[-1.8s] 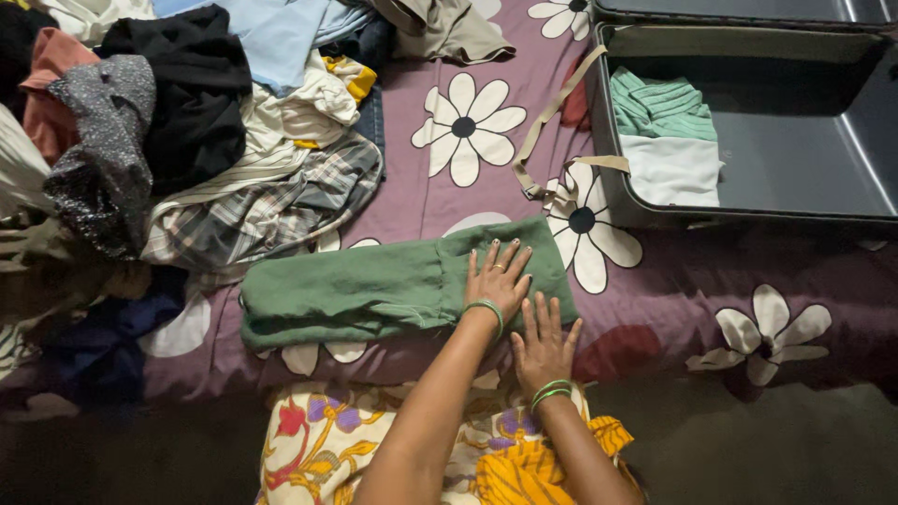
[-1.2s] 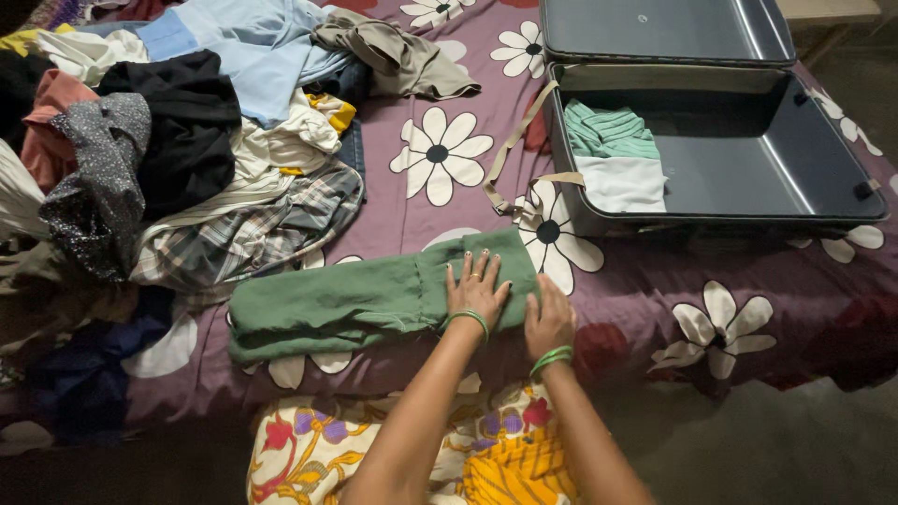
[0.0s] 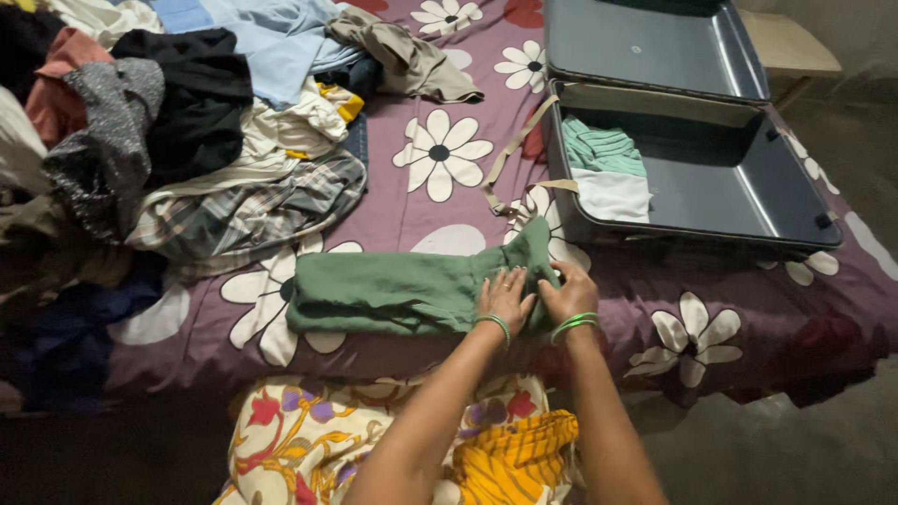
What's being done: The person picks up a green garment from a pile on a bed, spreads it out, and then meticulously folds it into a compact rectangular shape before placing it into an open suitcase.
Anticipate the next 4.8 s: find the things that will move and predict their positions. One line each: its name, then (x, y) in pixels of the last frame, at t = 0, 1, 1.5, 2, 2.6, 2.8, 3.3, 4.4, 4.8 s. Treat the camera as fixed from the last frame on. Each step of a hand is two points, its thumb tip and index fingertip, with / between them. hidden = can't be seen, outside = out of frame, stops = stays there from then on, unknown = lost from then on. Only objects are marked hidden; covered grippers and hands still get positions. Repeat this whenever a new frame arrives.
olive green garment: (425, 288) (404, 290) stops
left hand: (533, 297)/(522, 269) (452, 282)/(440, 268) (449, 284)/(435, 269) (451, 285)/(434, 265) (464, 329)/(468, 297) (458, 311)/(464, 303) (462, 323)/(475, 311) (485, 363)/(486, 322) (487, 360)/(480, 321)
right hand: (542, 279)/(553, 261) (500, 277)/(493, 260) (457, 274)/(464, 248) (457, 275)/(464, 249) (493, 316)/(495, 273) (491, 335)/(487, 293) (480, 276)/(474, 254) (442, 275)/(438, 252) (446, 269)/(442, 246)

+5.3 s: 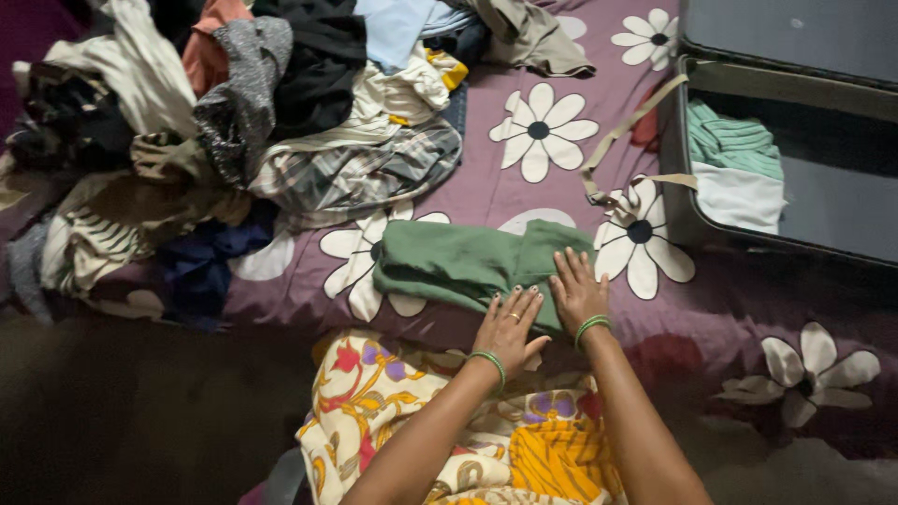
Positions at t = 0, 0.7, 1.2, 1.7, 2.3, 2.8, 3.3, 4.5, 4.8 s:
left hand: (547, 340)/(538, 294) (537, 310)/(522, 278) (562, 313)/(544, 285) (526, 283)/(531, 280) (493, 291)/(466, 264) (488, 299)/(477, 264) (499, 305)/(485, 267) (439, 267)/(408, 250) (459, 255)/(433, 232)
right hand: (553, 280)/(558, 253) (577, 292)/(596, 282) (594, 292)/(607, 286) (545, 273)/(563, 255) (525, 263)/(530, 241) (488, 271)/(494, 240) (501, 255)/(508, 229) (542, 280)/(564, 265) (538, 285)/(560, 267)

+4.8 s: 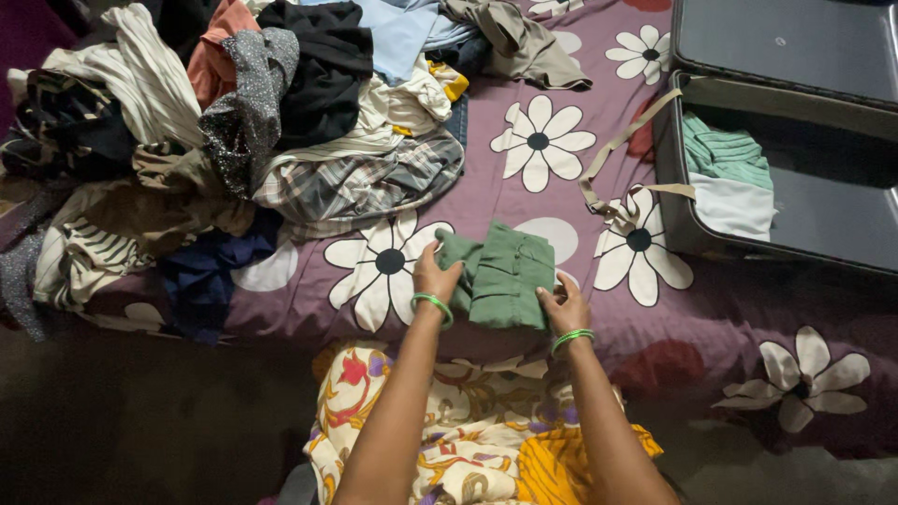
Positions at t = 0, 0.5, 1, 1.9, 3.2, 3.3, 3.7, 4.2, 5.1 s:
olive green garment: (501, 278) (512, 278) (510, 279) (521, 281) (516, 282) (521, 284) (521, 279) (517, 284) (520, 276)
left hand: (460, 262)/(434, 240) (529, 319)/(515, 274) (531, 330)/(529, 294) (544, 295)/(525, 250) (520, 278)/(519, 250) (520, 278)/(519, 252) (531, 293)/(523, 262) (530, 289)/(516, 258) (472, 293)/(486, 290)
right hand: (538, 292)/(560, 274) (553, 278)/(563, 259) (514, 253)/(517, 241) (540, 249)/(535, 232) (530, 265)/(527, 245) (528, 282)/(531, 257) (527, 294)/(530, 267) (544, 301)/(572, 284) (513, 315)/(510, 288)

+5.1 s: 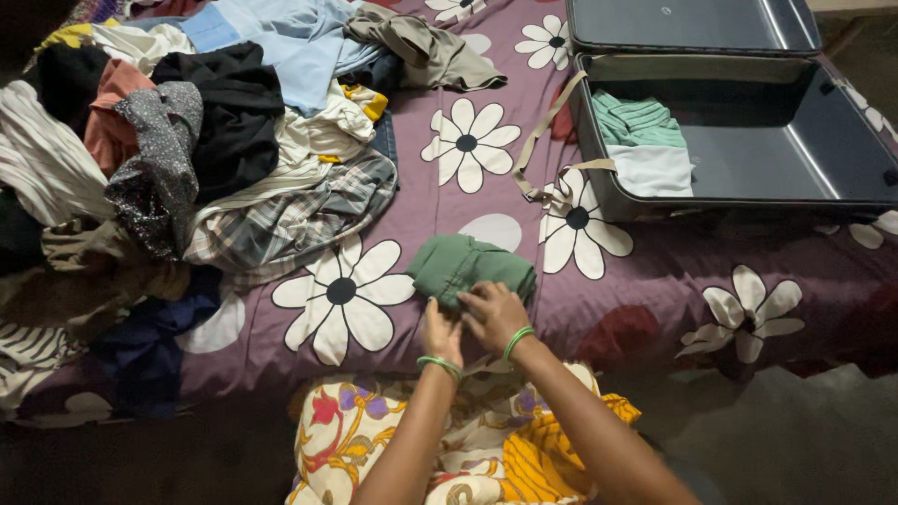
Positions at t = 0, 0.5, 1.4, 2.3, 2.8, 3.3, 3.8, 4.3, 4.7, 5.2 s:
olive green garment: (470, 275) (470, 279) (470, 285) (468, 282) (466, 285) (459, 290) (460, 298) (462, 297) (471, 298) (485, 291)
left hand: (429, 302)/(443, 295) (481, 267)/(480, 239) (476, 276)/(470, 241) (486, 278)/(480, 243) (444, 304)/(412, 302) (468, 319)/(465, 320) (473, 318)/(462, 310) (476, 327)/(458, 314) (485, 328)/(464, 308) (499, 326)/(474, 304)
right hand: (469, 315)/(461, 290) (489, 276)/(498, 249) (485, 295)/(499, 262) (492, 305)/(510, 269) (528, 263)/(537, 245) (500, 275)/(512, 260) (496, 292)/(498, 281) (500, 307)/(507, 294) (510, 307)/(516, 291) (526, 307)/(530, 292)

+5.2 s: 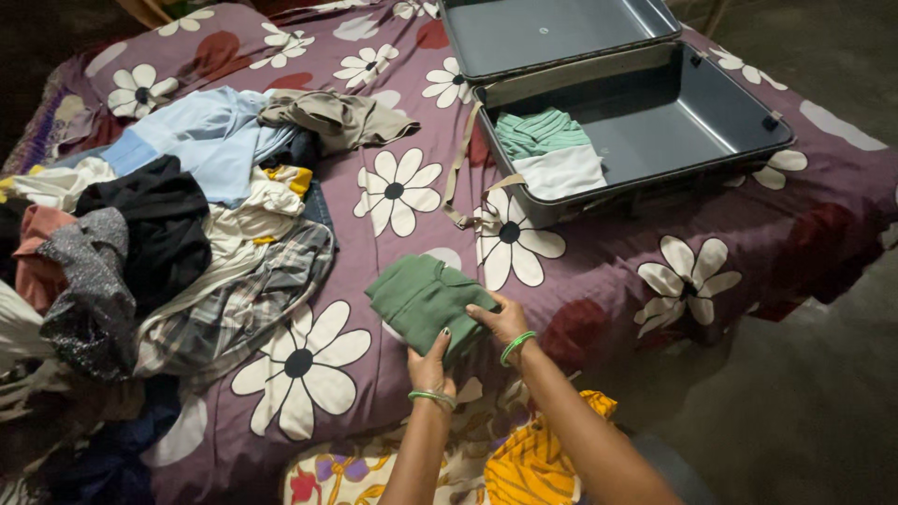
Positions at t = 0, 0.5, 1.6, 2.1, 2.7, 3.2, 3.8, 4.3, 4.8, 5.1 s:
olive green garment: (429, 304) (436, 299) (494, 222) (530, 171) (565, 139) (562, 145) (541, 164) (545, 164) (537, 158) (535, 165)
left hand: (449, 333)/(424, 319) (453, 333)/(431, 317) (506, 260)/(484, 245) (537, 207)/(514, 192) (568, 169)/(554, 155) (559, 160)/(549, 156) (544, 172)/(525, 181) (547, 161)/(522, 153) (563, 186)/(555, 159) (560, 195)/(538, 162)
right hand: (469, 308)/(471, 294) (477, 309)/(478, 293) (534, 241)/(534, 226) (568, 192)/(569, 183) (599, 158)/(607, 155) (591, 146)/(594, 141) (568, 166)/(584, 154) (575, 178)/(582, 164) (559, 150)/(555, 129) (558, 177)/(545, 155)

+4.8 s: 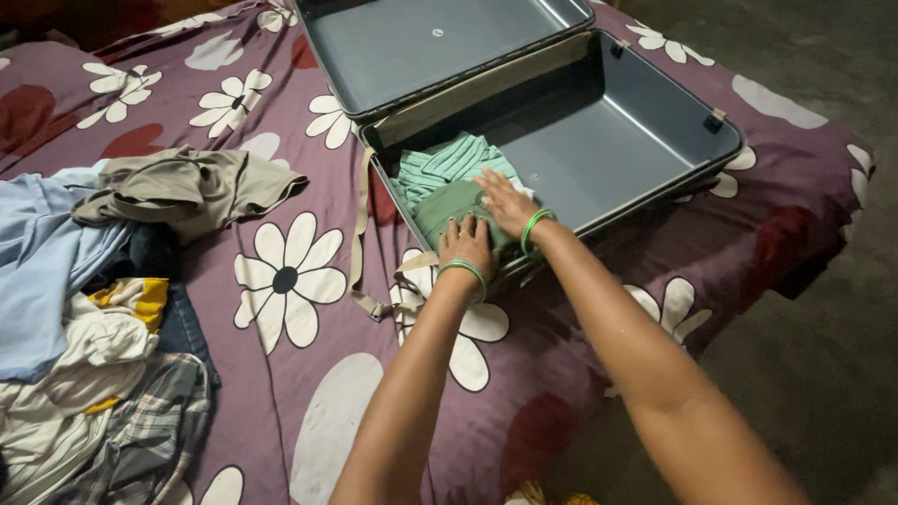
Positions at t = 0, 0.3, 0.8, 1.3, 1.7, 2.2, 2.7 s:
left hand: (498, 252)/(482, 217) (496, 259)/(463, 220) (488, 263)/(463, 230) (491, 265)/(462, 231) (490, 267)/(460, 231) (494, 261)/(462, 233) (478, 246)/(464, 228)
right hand: (485, 203)/(476, 176) (491, 228)/(471, 202) (492, 251)/(470, 210) (487, 255)/(467, 210) (488, 256)/(467, 211) (482, 262)/(469, 216) (476, 261)/(458, 227)

